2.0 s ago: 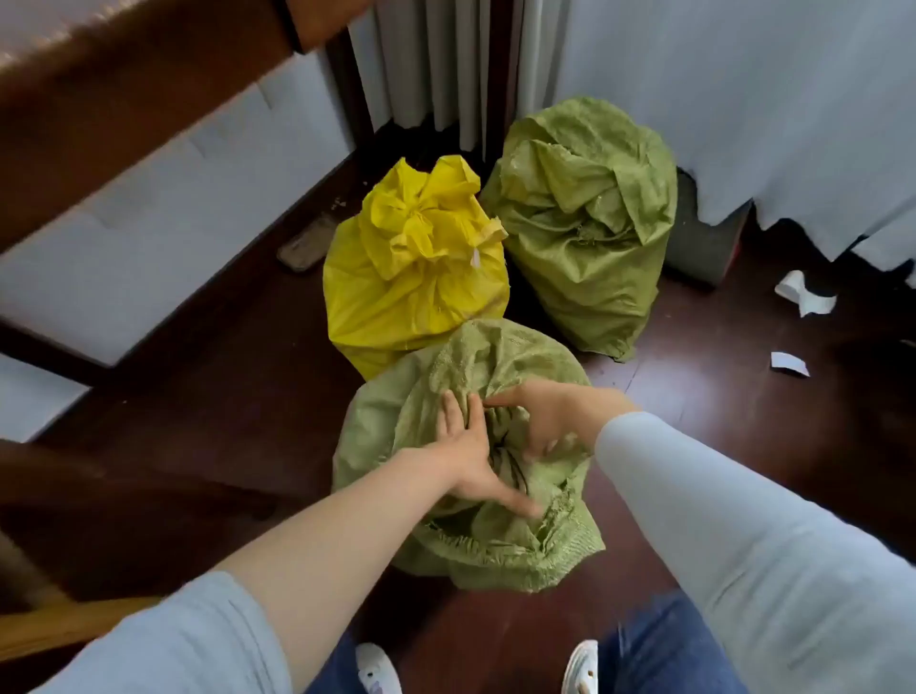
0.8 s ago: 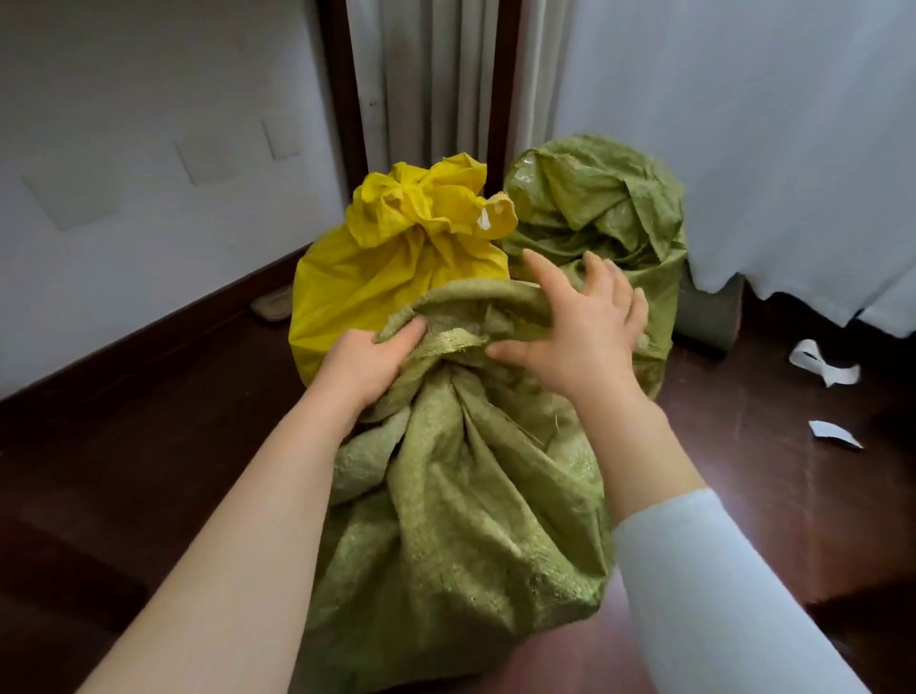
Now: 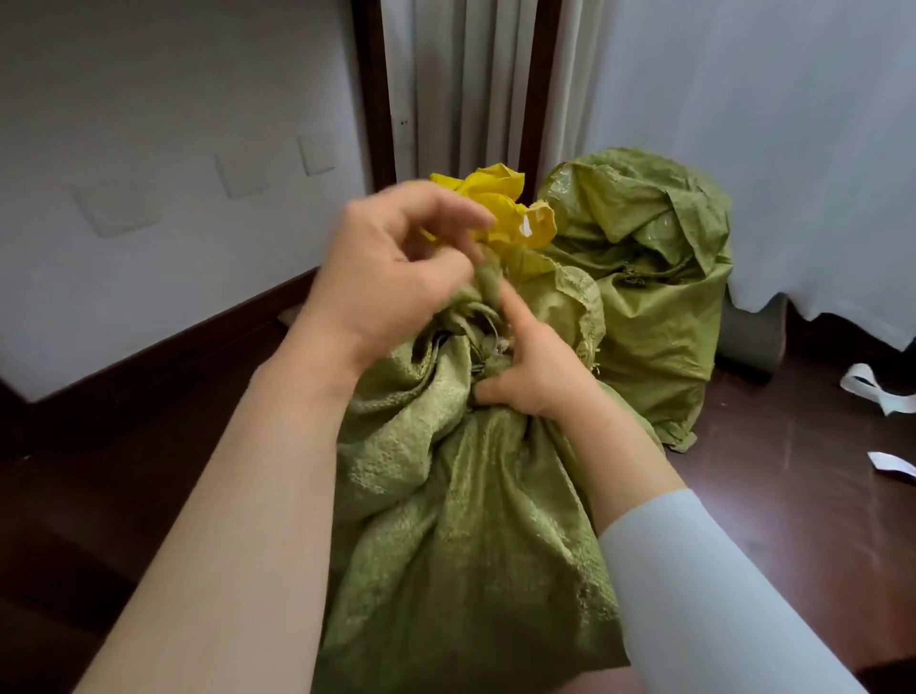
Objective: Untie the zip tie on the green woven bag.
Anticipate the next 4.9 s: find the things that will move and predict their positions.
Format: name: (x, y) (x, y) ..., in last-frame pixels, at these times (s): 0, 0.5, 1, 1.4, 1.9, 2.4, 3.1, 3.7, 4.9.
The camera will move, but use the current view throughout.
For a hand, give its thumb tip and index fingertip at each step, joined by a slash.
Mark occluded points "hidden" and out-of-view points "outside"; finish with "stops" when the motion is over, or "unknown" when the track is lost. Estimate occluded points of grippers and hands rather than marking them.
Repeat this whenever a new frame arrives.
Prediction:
green woven bag: (472, 494) (497, 472) (502, 455) (499, 473) (493, 486) stops
white zip tie: hidden (528, 291) (531, 305) (509, 328) (486, 357) (492, 346) (493, 353) hidden (508, 357)
left hand: (449, 259)/(491, 221) (483, 347)/(482, 279) (476, 345)/(569, 240) (488, 355)/(507, 295) (476, 375)/(479, 336) (484, 360)/(479, 332) (488, 367)/(496, 342) (476, 359)/(491, 333) (518, 365)/(516, 340)
right hand: (466, 396)/(496, 270) (497, 367)/(539, 241) (529, 296)/(523, 309) (516, 321)/(515, 329) (473, 341)/(480, 326) (499, 355)/(502, 351) (511, 351)/(491, 344) (499, 356)/(482, 338) (521, 350)/(510, 346)

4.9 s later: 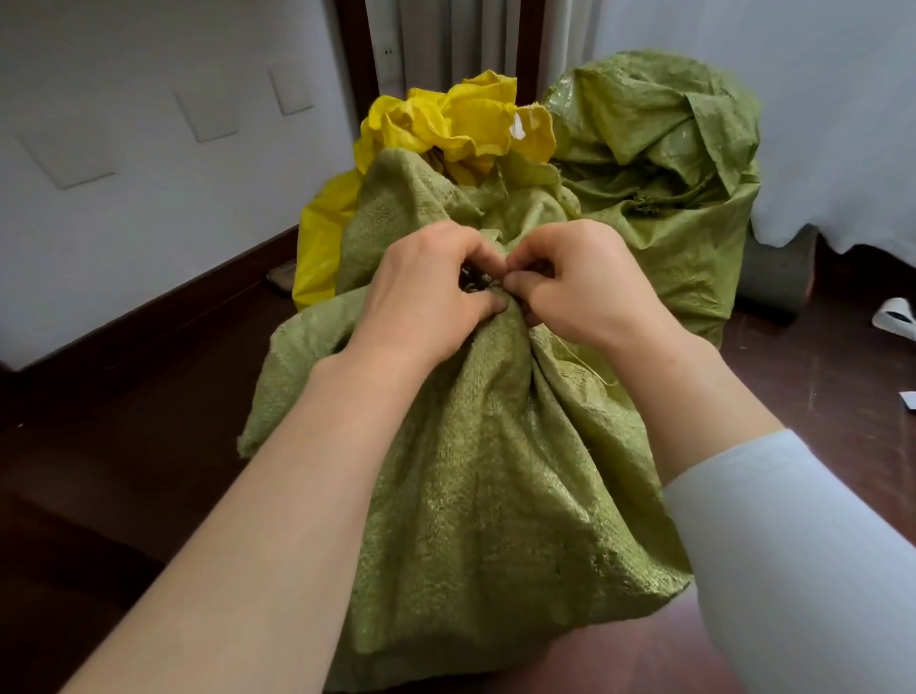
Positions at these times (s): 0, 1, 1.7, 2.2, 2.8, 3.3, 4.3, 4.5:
white zip tie: (495, 283) hidden hidden (491, 296) (482, 289) (485, 272) (479, 274) (474, 282)
left hand: (507, 291)/(504, 262) (489, 297)/(487, 286) (486, 310)/(481, 305) (487, 304)/(485, 302) (486, 291)/(479, 291) (483, 278)/(481, 275) (497, 295)/(491, 260) (495, 297)/(482, 274)
right hand: (511, 274)/(499, 271) (494, 274)/(480, 268) (487, 301)/(492, 300) (492, 301)/(497, 301) (487, 294)/(487, 287) (494, 281)/(491, 272) (496, 271)/(486, 278) (495, 278)/(485, 284)

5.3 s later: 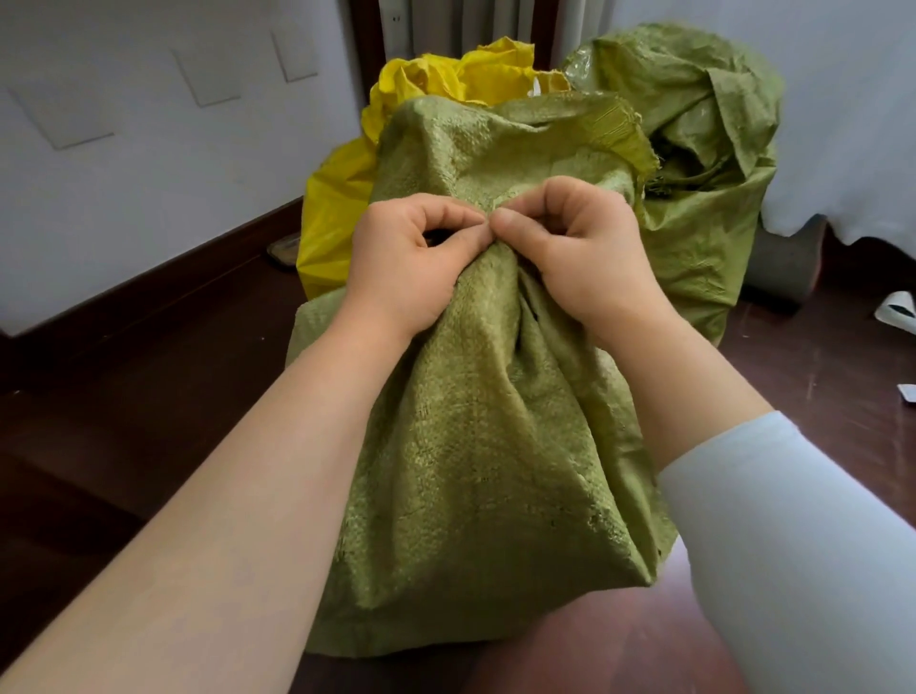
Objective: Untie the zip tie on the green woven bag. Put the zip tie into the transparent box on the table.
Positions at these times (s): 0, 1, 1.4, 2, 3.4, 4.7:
white zip tie: hidden (496, 225) (508, 233) (551, 215) outside hidden
left hand: (491, 225)/(488, 216) (488, 210)/(488, 209) (482, 210)/(490, 215) (468, 276)/(494, 184) outside outside
right hand: (491, 216)/(502, 224) (509, 215)/(507, 229) (507, 243)/(503, 232) (627, 170)/(612, 162) outside outside

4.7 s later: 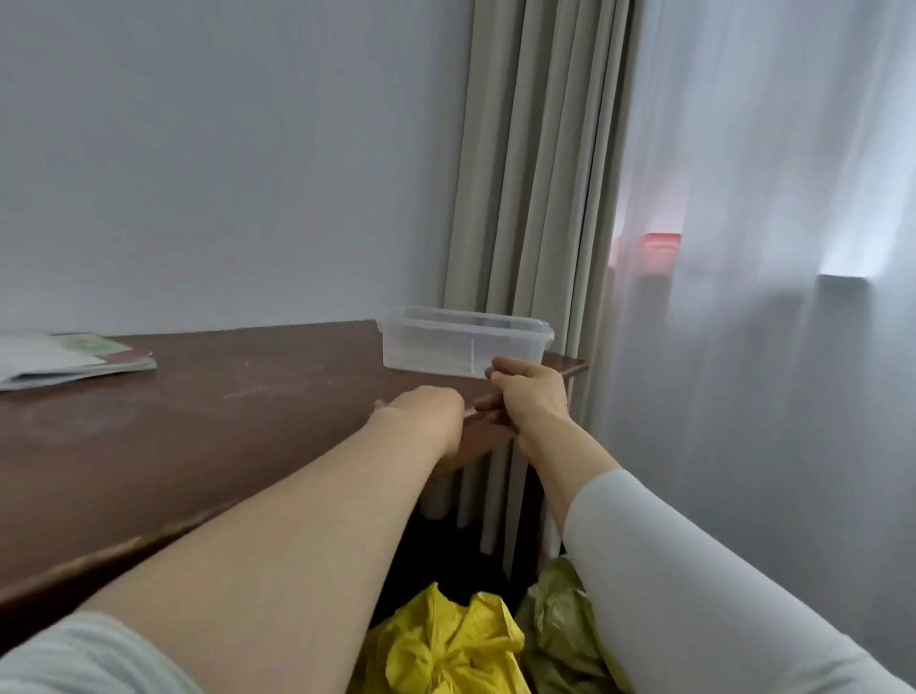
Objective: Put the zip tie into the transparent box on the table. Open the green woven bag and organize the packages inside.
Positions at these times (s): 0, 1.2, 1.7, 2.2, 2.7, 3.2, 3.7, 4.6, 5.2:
left hand: (457, 435)/(449, 428) outside outside outside outside outside outside outside outside
right hand: (496, 382)/(492, 364) outside outside outside outside outside outside outside outside

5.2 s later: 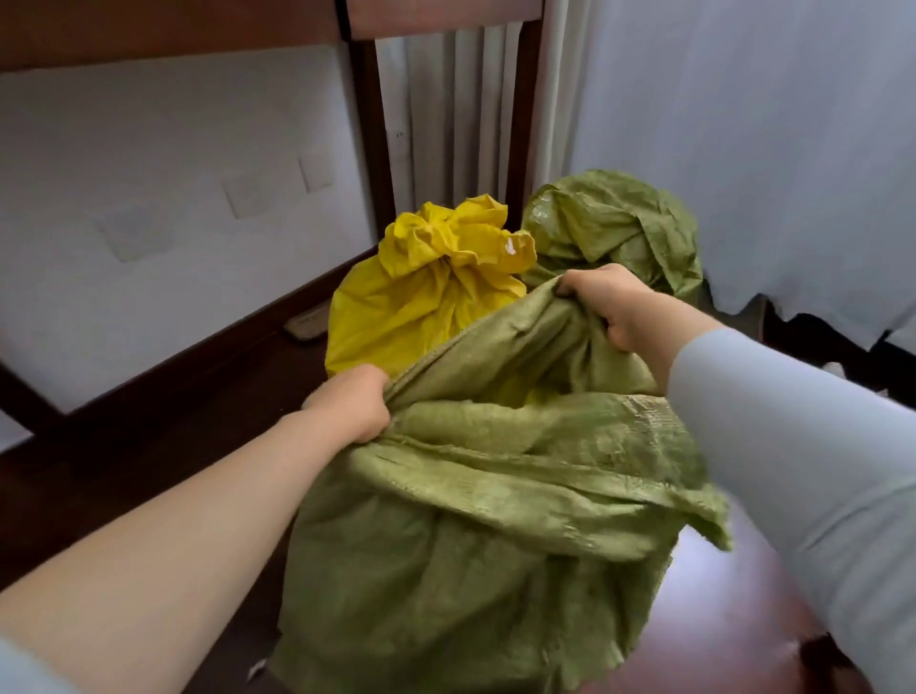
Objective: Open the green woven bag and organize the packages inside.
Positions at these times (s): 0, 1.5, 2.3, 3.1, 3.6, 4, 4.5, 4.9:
green woven bag: (494, 501) (480, 483) (468, 496) (458, 505) (454, 507) (459, 503) (448, 508) (415, 536)
left hand: (380, 408)/(393, 392) (525, 352)/(504, 323) (439, 363)/(408, 411) (359, 470)/(356, 482) (357, 504)/(370, 479) (300, 422)/(341, 435) (309, 453)/(331, 475) (295, 478)/(302, 511)
right hand: (553, 290)/(555, 296) (579, 329)/(569, 321) (520, 444)/(509, 404) (548, 431)/(564, 477) (560, 476)/(541, 450) (577, 424)/(539, 449) (492, 345)/(465, 319) (358, 414)/(342, 394)

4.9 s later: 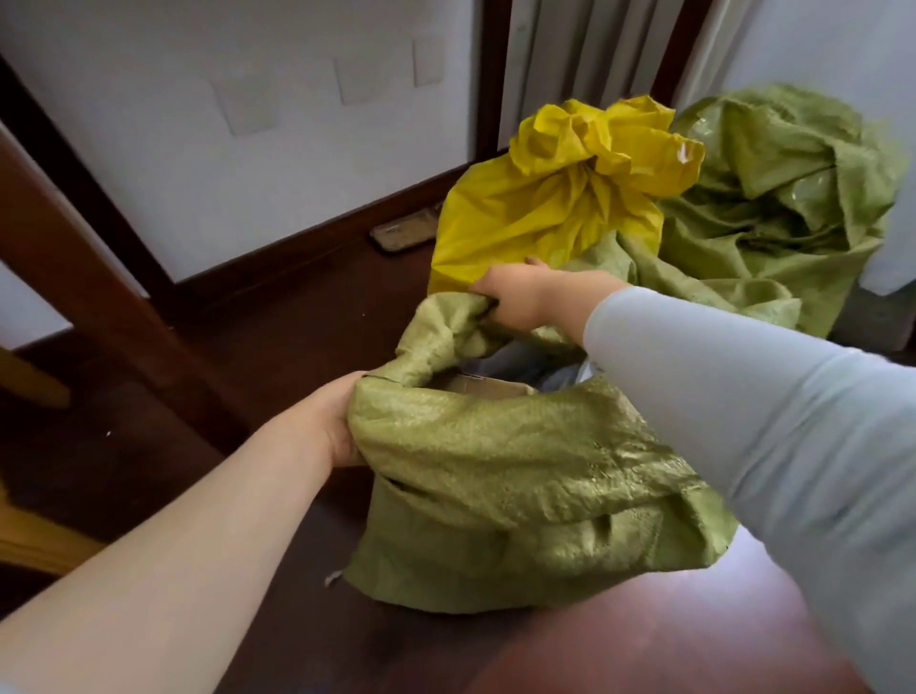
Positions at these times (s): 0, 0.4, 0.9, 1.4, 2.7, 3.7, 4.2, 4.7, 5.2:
green woven bag: (530, 451) (565, 497) (582, 484) (571, 501) (495, 493) (480, 471) (485, 492) (494, 499) (449, 470)
left hand: (415, 369)/(427, 400) (431, 283)/(443, 291) (501, 322)/(495, 343) (523, 320)/(523, 282) (517, 325)/(475, 349) (589, 369)/(601, 344) (584, 336)/(574, 349) (590, 333)/(588, 342) (475, 362)/(356, 338)
right hand: (481, 318)/(463, 295) (501, 297)/(504, 302) (593, 373)/(596, 264) (578, 296)/(590, 323) (650, 369)/(675, 388) (629, 380)/(614, 372) (629, 421)/(665, 411) (568, 432)/(605, 448) (538, 383)/(534, 375)

